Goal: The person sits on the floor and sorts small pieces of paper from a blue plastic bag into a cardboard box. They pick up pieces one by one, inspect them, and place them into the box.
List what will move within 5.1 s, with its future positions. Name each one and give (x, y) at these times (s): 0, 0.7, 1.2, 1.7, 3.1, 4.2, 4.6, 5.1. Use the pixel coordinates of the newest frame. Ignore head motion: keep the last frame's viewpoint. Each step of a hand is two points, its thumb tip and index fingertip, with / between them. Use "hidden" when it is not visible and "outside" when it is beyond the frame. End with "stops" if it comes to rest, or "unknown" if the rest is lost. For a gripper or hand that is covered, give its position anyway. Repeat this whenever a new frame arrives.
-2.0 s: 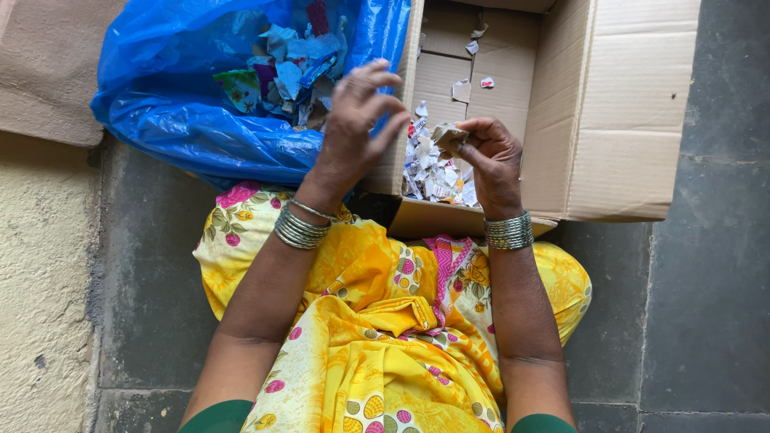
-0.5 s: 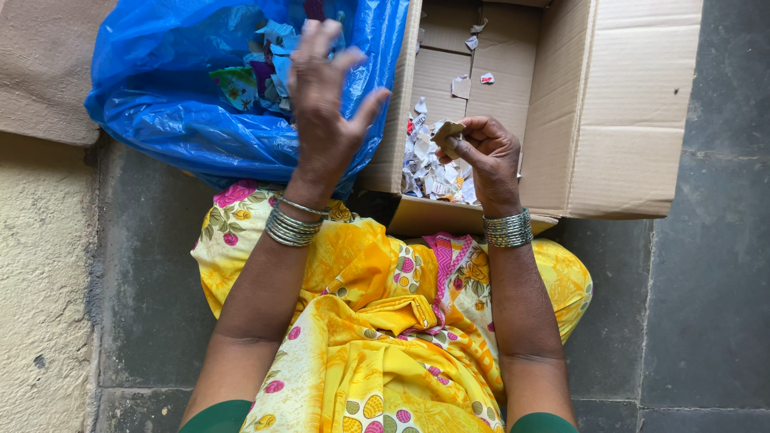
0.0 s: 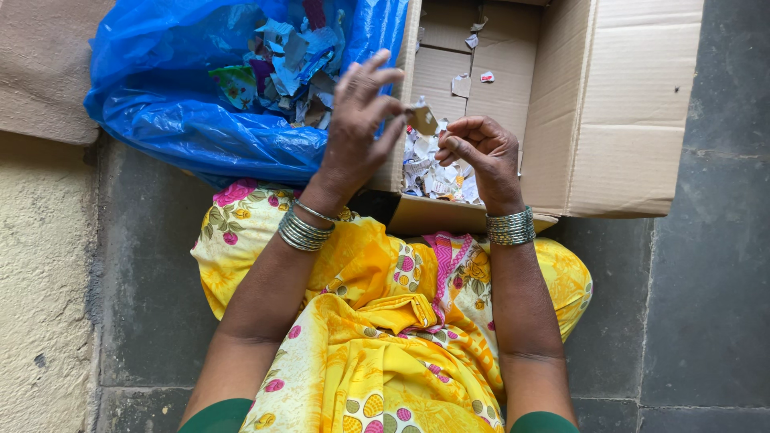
open cardboard box: (514, 100) (514, 100) (508, 96) (504, 96) (512, 69) stops
handful of paper scraps: hidden hidden hidden hidden (427, 128) (452, 108) stops
left hand: (408, 117)/(400, 117) (368, 93)/(353, 61) (371, 89)/(360, 67) (372, 88)/(362, 67) (391, 105)/(384, 85) (410, 127)/(414, 92) (317, 64)/(270, 12) (418, 117)/(418, 113)
right hand: (450, 141)/(451, 128) (426, 171)/(424, 161) (387, 192)/(385, 172) (366, 169)/(367, 157) (439, 123)/(438, 115) (464, 103)/(461, 99) (459, 106)/(456, 101) (448, 114)/(440, 106)

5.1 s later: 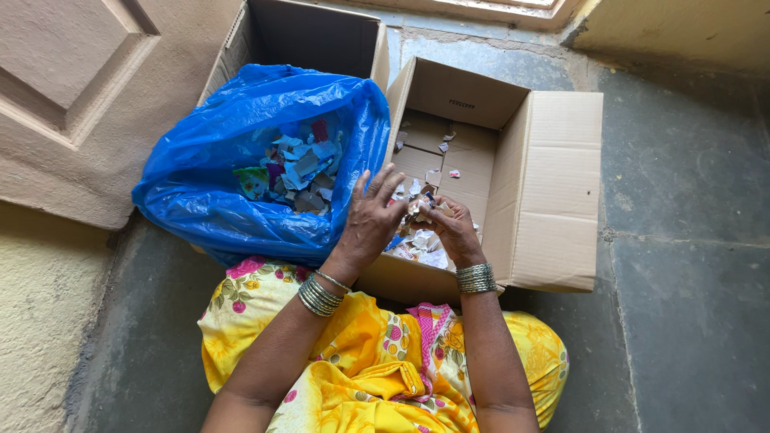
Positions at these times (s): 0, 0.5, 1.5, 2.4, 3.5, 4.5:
handful of paper scraps: (430, 207) (428, 206) (431, 208) (436, 201) (419, 218) (436, 205)
left hand: (403, 210)/(403, 207) (350, 172)/(347, 171) (399, 210)/(393, 210) (404, 222)/(396, 224) (400, 192)/(395, 194) (368, 189)/(360, 194)
right hand: (427, 208)/(420, 203) (428, 208)/(424, 203) (430, 206)/(424, 201) (441, 199)/(434, 192) (404, 225)/(401, 215) (435, 197)/(428, 195)

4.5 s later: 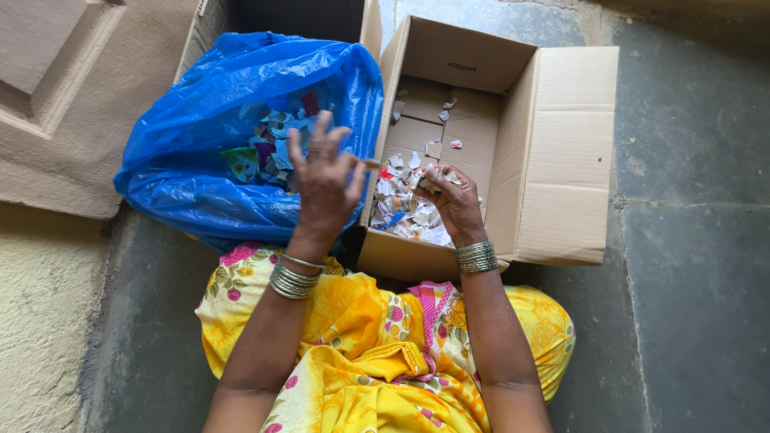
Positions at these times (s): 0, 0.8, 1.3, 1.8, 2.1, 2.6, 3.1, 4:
handful of paper scraps: (437, 180) (434, 181) (431, 182) (437, 181) (423, 186) (422, 191) (422, 189) (432, 189)
curled white paper scrap: hidden hidden (403, 183) (322, 151) hidden hidden hidden hidden
small white paper scrap: hidden hidden hidden hidden hidden (409, 190) (327, 146) hidden
left hand: (364, 166)/(356, 171) (368, 166)/(358, 169) (405, 202)/(394, 198) (332, 162)/(319, 159) (401, 189)/(393, 180) (407, 193)/(400, 190) (331, 152)/(322, 148) (403, 200)/(397, 203)
right hand: (435, 173)/(429, 170) (435, 174)/(427, 171) (434, 175)/(425, 173) (440, 174)/(430, 170) (420, 187)/(412, 179) (408, 199)/(403, 183) (422, 188)/(415, 177) (434, 189)/(425, 179)

